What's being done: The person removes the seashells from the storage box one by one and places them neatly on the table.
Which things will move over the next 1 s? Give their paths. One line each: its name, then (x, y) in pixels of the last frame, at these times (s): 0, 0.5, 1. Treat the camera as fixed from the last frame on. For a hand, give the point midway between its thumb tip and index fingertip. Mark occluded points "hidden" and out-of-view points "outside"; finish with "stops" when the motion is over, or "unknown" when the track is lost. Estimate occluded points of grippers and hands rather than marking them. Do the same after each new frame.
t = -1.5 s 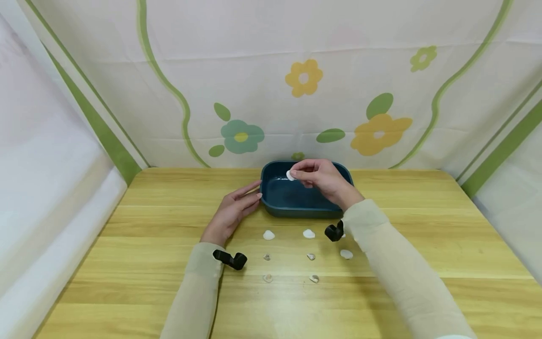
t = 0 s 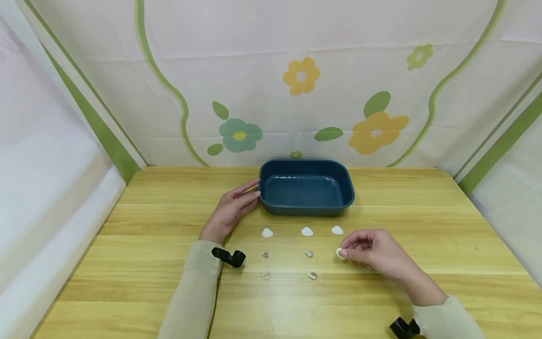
small white seashell: (340, 253) (347, 271) (348, 275)
right hand: (342, 254) (348, 273) (348, 274)

